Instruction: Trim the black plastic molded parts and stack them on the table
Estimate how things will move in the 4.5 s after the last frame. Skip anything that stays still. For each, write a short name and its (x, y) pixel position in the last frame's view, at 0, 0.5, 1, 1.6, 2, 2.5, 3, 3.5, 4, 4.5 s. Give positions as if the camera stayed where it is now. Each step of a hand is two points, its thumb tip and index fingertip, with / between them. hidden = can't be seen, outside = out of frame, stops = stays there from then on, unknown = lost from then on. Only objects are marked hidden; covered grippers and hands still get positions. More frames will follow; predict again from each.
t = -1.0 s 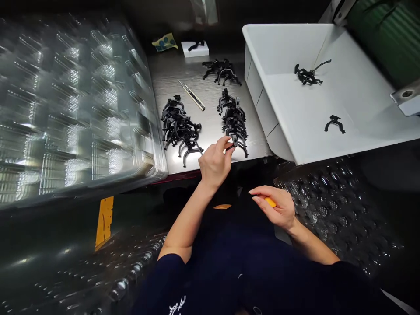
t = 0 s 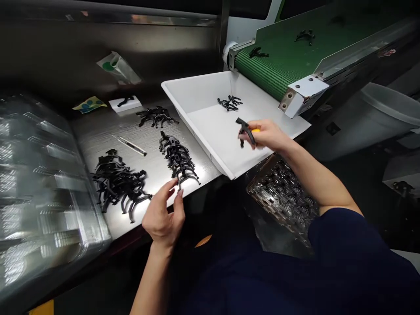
black curved plastic clip: (245, 130) (191, 223) (188, 239) (179, 247) (185, 248) (189, 247) (187, 243) (184, 244) (180, 247) (177, 243)
yellow tool with white tip: (255, 132) (198, 227) (202, 225) (192, 221) (176, 237) (180, 230) (184, 218) (186, 215) (184, 236) (186, 225)
left hand: (180, 191)/(175, 181) (185, 240)/(176, 225) (173, 252)/(170, 240) (167, 250)/(162, 250) (171, 250)/(172, 248) (176, 256)/(182, 248) (183, 259)/(188, 248) (171, 244)/(170, 245) (166, 243)/(163, 246) (164, 241)/(162, 244)
right hand: (239, 136)/(239, 138) (173, 239)/(183, 233) (183, 233)/(183, 232) (194, 222)/(185, 209) (185, 235)/(168, 230) (186, 228)/(172, 225) (187, 227)/(175, 222) (187, 226)/(177, 221) (187, 232)/(176, 225) (187, 231)/(176, 224)

